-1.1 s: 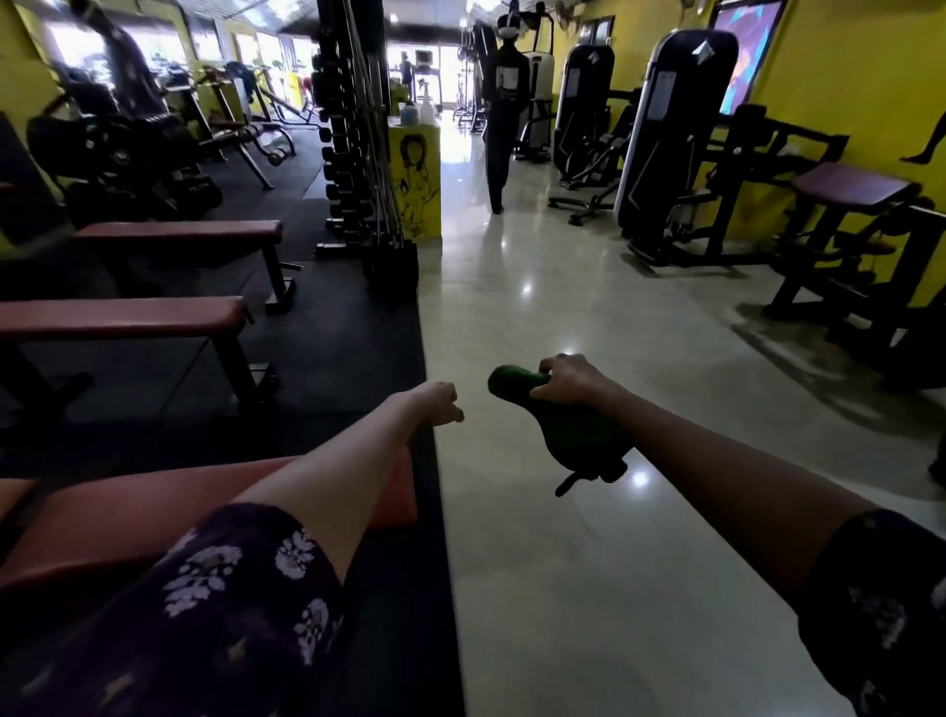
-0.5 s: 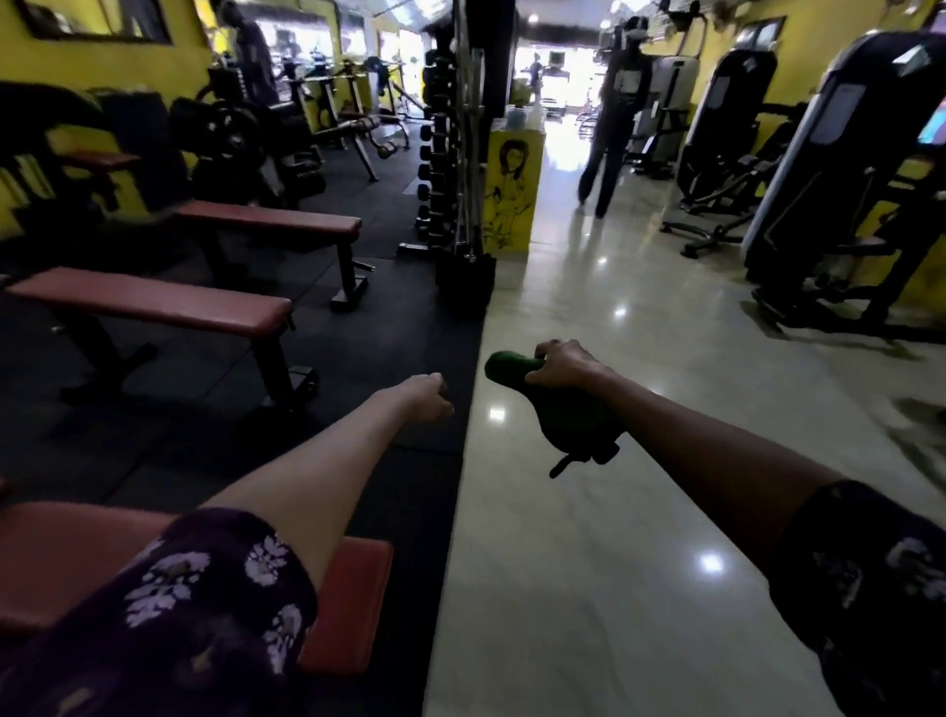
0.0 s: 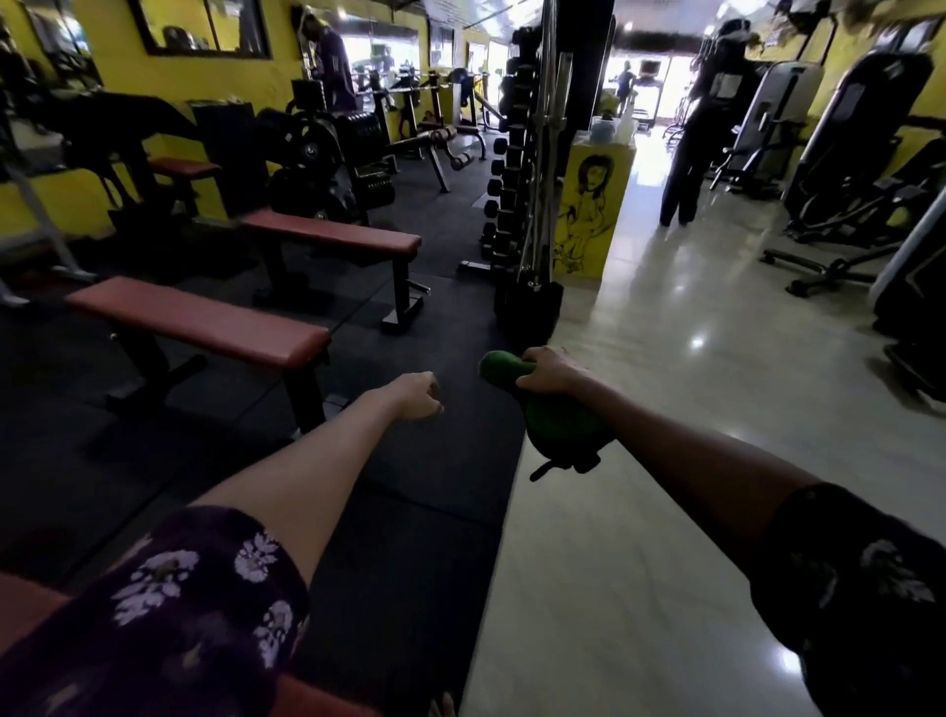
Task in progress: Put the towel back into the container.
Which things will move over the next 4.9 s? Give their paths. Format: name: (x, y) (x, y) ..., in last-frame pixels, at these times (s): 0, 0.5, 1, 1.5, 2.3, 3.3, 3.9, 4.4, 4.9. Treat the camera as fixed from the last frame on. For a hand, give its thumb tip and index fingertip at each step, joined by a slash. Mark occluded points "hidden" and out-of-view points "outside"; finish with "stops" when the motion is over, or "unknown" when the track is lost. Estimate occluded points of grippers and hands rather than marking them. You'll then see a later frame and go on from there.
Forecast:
green and black towel: (556, 412) (521, 280) (508, 216) (483, 183) (478, 161) (504, 143) (523, 139) (531, 138) (560, 134)
left hand: (439, 404)/(431, 385) (449, 280)/(443, 270) (450, 216)/(445, 212) (436, 182)/(432, 182) (442, 158)/(440, 156) (471, 136)/(470, 136) (496, 133)/(497, 133) (512, 133)/(516, 134) (544, 131)/(549, 130)
right hand: (514, 377)/(518, 364) (495, 259)/(499, 256) (489, 198)/(494, 201) (464, 176)/(476, 174) (464, 152)/(472, 152) (494, 137)/(502, 138) (514, 133)/(523, 133) (529, 129)/(538, 130) (558, 127)/(566, 128)

